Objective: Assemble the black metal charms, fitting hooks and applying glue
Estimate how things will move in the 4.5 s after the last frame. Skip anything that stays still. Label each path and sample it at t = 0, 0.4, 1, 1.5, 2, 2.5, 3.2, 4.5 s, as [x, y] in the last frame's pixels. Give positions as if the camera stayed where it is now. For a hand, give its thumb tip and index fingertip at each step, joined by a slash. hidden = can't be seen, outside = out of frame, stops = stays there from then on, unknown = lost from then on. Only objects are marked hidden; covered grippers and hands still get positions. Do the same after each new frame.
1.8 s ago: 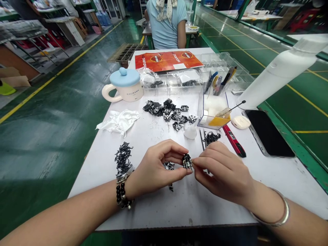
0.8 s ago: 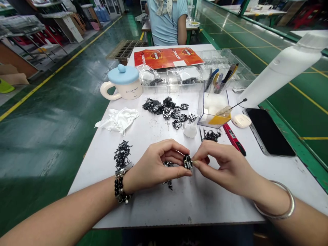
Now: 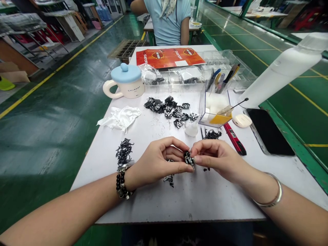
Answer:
black and silver metal charm: [189, 159] [189, 160] [188, 158] [188, 159] [189, 165] [191, 172] [190, 169] [189, 164]
left hand: [192, 175]/[189, 152] [191, 177]/[187, 154] [193, 174]/[185, 153] [191, 177]/[188, 154] [192, 183]/[192, 157] [193, 190]/[196, 164] [192, 187]/[197, 162] [192, 182]/[186, 160]
right hand: [193, 163]/[193, 158] [194, 164]/[193, 158] [197, 161]/[196, 163] [192, 162]/[192, 159] [195, 168]/[194, 166] [196, 175]/[197, 172] [196, 173]/[197, 173] [198, 166]/[196, 168]

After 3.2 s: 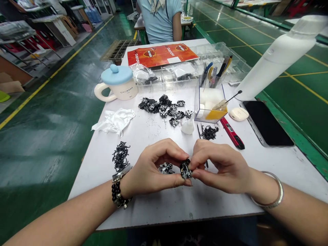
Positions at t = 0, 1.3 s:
left hand: [189, 188]/[191, 162] [189, 182]/[181, 160]
right hand: [192, 173]/[193, 173] [193, 166]/[192, 168]

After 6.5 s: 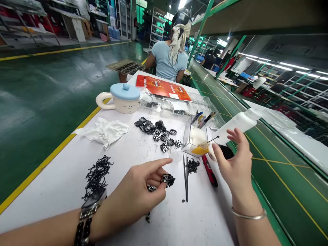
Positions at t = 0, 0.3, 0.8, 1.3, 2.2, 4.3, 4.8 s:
black and silver metal charm: [168, 180] [173, 188] [175, 190] [175, 189] [174, 195] hidden hidden
left hand: [163, 183]/[173, 161] [170, 190]/[175, 165] [173, 193]/[178, 168] [175, 192]/[178, 168] [179, 197]/[181, 180] unknown
right hand: [212, 149]/[235, 130] [181, 194]/[181, 170] [180, 198]/[182, 176] [180, 197]/[183, 176] [180, 199]/[180, 186] [112, 167]/[114, 167] [170, 180]/[174, 185]

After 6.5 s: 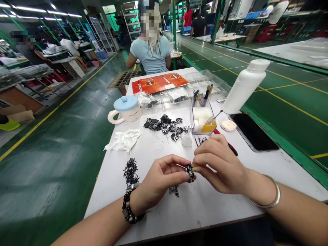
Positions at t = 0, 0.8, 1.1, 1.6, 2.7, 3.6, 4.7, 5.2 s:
black and silver metal charm: [190, 174] [192, 180] [193, 182] [193, 185] [193, 187] [187, 173] [185, 169] [184, 168]
left hand: [190, 176]/[190, 165] [190, 187]/[191, 171] [190, 191]/[192, 173] [191, 192]/[194, 176] [191, 191]/[196, 177] [186, 176]/[187, 165] [185, 171]/[187, 159] [184, 168]/[185, 157]
right hand: [195, 165]/[197, 168] [200, 174]/[200, 176] [202, 179]/[201, 178] [201, 180]/[200, 180] [203, 183]/[202, 181] [207, 178]/[206, 181] [195, 171]/[198, 176] [195, 172]/[193, 172]

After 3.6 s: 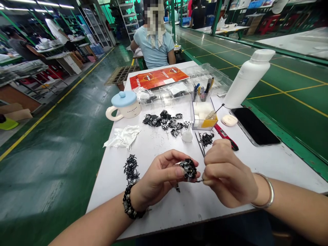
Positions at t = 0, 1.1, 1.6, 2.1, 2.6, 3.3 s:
black and silver metal charm: [188, 169] [186, 164] [185, 163] [182, 159] [180, 155] outside
left hand: [187, 171]/[188, 161] [186, 166]/[188, 154] [185, 163]/[186, 153] [182, 160]/[184, 152] [178, 155]/[181, 149] outside
right hand: [209, 173]/[208, 177] [196, 167]/[199, 171] [197, 167]/[194, 167] [196, 166]/[190, 166] [195, 164]/[189, 162] [151, 174]/[148, 174]

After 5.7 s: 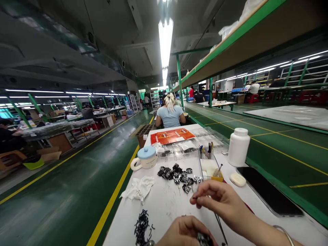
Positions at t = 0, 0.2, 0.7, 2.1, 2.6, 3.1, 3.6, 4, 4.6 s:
black and silver metal charm: [204, 240] [199, 223] [202, 222] [213, 244] outside outside [204, 220] [205, 222] [205, 225]
small black hook: [195, 198] [203, 205] [204, 212] hidden hidden hidden hidden hidden hidden
left hand: [199, 244]/[205, 233] [198, 223]/[201, 212] [201, 219]/[203, 213] outside/[212, 233] outside outside/[214, 239] [200, 218]/[204, 209] [200, 238]/[201, 206] [198, 228]/[206, 220]
right hand: [195, 200]/[195, 199] [206, 206]/[206, 207] [206, 216]/[207, 213] outside/[214, 238] outside outside [212, 238]/[199, 210] [210, 230]/[202, 215] [206, 230]/[202, 222]

